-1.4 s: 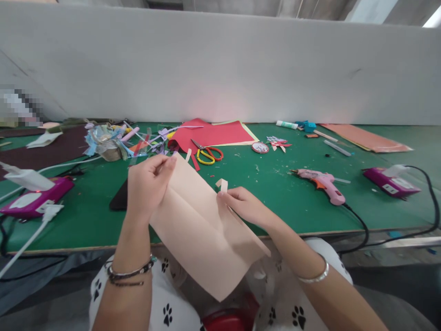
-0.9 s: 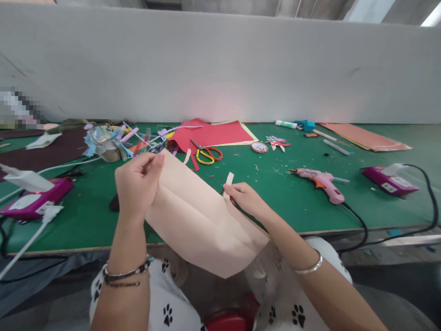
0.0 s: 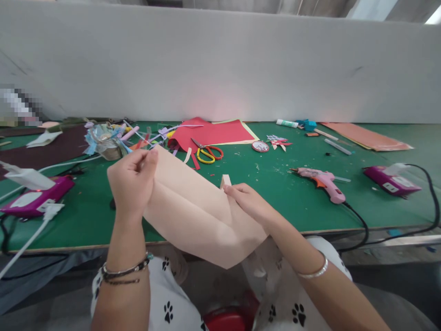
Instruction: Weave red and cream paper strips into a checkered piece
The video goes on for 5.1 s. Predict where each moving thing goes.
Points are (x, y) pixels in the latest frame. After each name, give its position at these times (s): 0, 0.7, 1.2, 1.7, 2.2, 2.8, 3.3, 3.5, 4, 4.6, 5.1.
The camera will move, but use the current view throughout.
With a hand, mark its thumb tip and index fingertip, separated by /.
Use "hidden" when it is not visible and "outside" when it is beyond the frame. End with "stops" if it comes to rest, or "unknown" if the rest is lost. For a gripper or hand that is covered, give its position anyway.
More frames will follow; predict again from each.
cream paper sheet: (198, 211) (195, 208) (193, 207) (190, 203) (188, 204) (184, 200) (184, 200) (184, 199) (184, 197) (181, 197) (179, 198)
long cream paper strip: (225, 181) (233, 182) (237, 180) (241, 175) (242, 179) (241, 171) (237, 168) (236, 167) (237, 166) (244, 166) (247, 172)
left hand: (154, 152)/(153, 167) (145, 153)/(146, 166) (134, 151)/(131, 172) (127, 151)/(129, 166) (125, 151)/(128, 162) (117, 150)/(120, 164) (116, 151)/(120, 163) (113, 150)/(118, 165) (113, 149)/(114, 169) (109, 150)/(108, 174) (106, 152)/(107, 172)
right hand: (222, 185)/(232, 204) (221, 190)/(236, 207) (226, 188)/(239, 204) (230, 185)/(247, 200) (231, 188)/(252, 196) (238, 178)/(252, 190) (233, 185)/(241, 202) (234, 185)/(238, 200) (234, 181)/(238, 195) (239, 174)/(253, 189) (236, 182)/(245, 201)

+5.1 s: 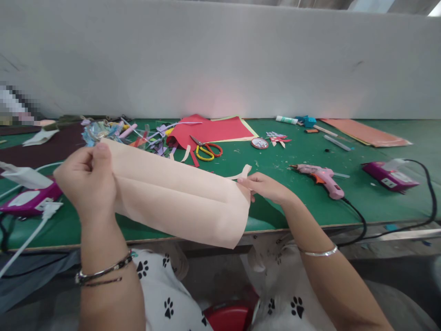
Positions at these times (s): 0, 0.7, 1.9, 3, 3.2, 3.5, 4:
cream paper sheet: (178, 195) (178, 193) (172, 194) (179, 225) (181, 227) (184, 228) (202, 240)
long cream paper strip: (246, 168) (241, 162) (251, 161) (244, 60) (231, 114) (242, 138) (242, 139)
left hand: (103, 149)/(105, 169) (103, 148)/(105, 168) (91, 151)/(95, 165) (142, 158)/(143, 169) (146, 158)/(146, 168) (155, 160)/(155, 170) (192, 164)/(191, 160)
right hand: (235, 178)/(244, 197) (236, 178)/(246, 195) (246, 171)/(251, 184) (235, 82)/(228, 93) (233, 125)/(230, 134) (236, 144)/(235, 143) (223, 233)/(211, 233)

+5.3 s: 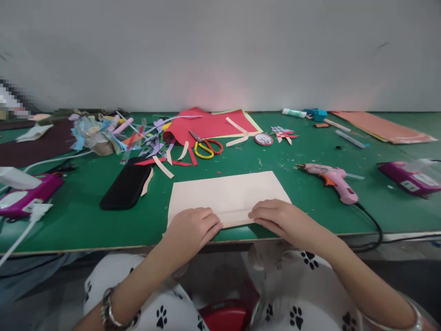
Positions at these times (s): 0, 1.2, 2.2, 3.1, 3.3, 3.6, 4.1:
left hand: (220, 223)/(214, 229) (217, 214)/(210, 223) (190, 222)/(182, 233) (178, 222)/(161, 242) (178, 221)/(160, 241) (175, 223)/(164, 235) (209, 252)/(211, 230)
right hand: (254, 221)/(251, 228) (242, 211)/(248, 216) (209, 220)/(216, 220) stops

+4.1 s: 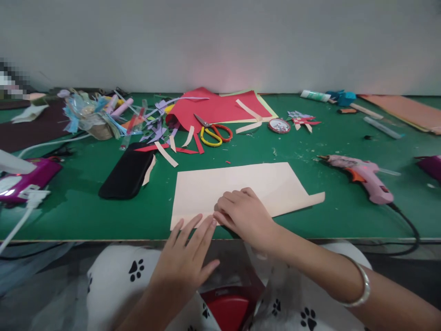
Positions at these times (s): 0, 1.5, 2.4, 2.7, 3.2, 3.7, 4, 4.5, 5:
left hand: (217, 250)/(219, 225) (246, 212)/(240, 217) (245, 223)/(244, 227) (246, 213)/(230, 226) (243, 208)/(232, 223) (252, 215)/(267, 211) (281, 253)/(286, 219) (281, 260)/(286, 217) (274, 257)/(285, 217)
right hand: (216, 211)/(221, 214) (282, 205)/(294, 216) (297, 215)/(288, 218) (293, 204)/(297, 213) (290, 202)/(298, 214) (288, 202)/(297, 214) (290, 204)/(299, 213) (304, 201)/(316, 217) (305, 202)/(315, 216)

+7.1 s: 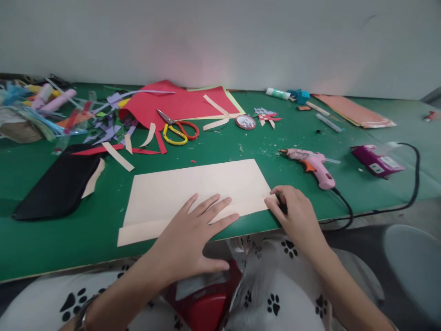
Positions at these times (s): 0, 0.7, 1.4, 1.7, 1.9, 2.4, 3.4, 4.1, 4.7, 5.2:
cream paper sheet: (197, 197) (199, 196) (201, 195) (199, 196) (198, 200) (199, 198) (188, 195) (190, 193) (186, 198) (196, 191)
left hand: (225, 265)/(237, 217) (230, 269)/(237, 215) (163, 276)/(185, 226) (165, 291)/(176, 227) (224, 289)/(224, 228) (186, 268)/(186, 226) (201, 257)/(199, 216) (181, 257)/(187, 218) (135, 270)/(139, 225) (129, 260)/(138, 224)
right hand: (268, 197)/(270, 199) (241, 209)/(231, 190) (241, 209)/(232, 190) (240, 208)/(231, 190) (240, 209)/(228, 192) (239, 209)/(228, 192) (203, 212)/(193, 201) (233, 206)/(224, 187) (259, 210)/(245, 181) (185, 253)/(188, 214)

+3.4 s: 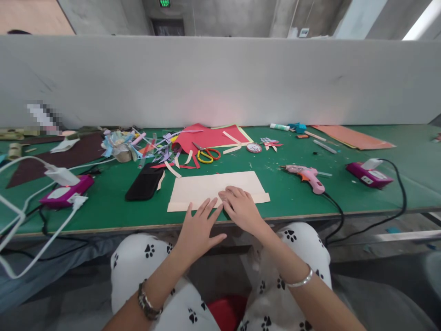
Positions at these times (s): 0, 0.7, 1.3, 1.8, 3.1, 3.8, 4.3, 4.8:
cream paper sheet: (216, 190) (217, 190) (216, 190) (222, 188) (212, 200) (214, 193) (220, 192) (219, 191)
left hand: (225, 231)/(223, 205) (211, 231)/(215, 206) (184, 234)/(186, 208) (180, 228)/(185, 208) (214, 228)/(227, 215) (216, 226)/(214, 206) (234, 203)/(230, 204) (231, 202)/(228, 205)
right hand: (226, 200)/(219, 196) (246, 200)/(239, 189) (262, 198)/(252, 182) (216, 222)/(216, 202) (266, 222)/(255, 205) (257, 207)/(250, 200) (248, 202)/(252, 206) (250, 199)/(253, 206)

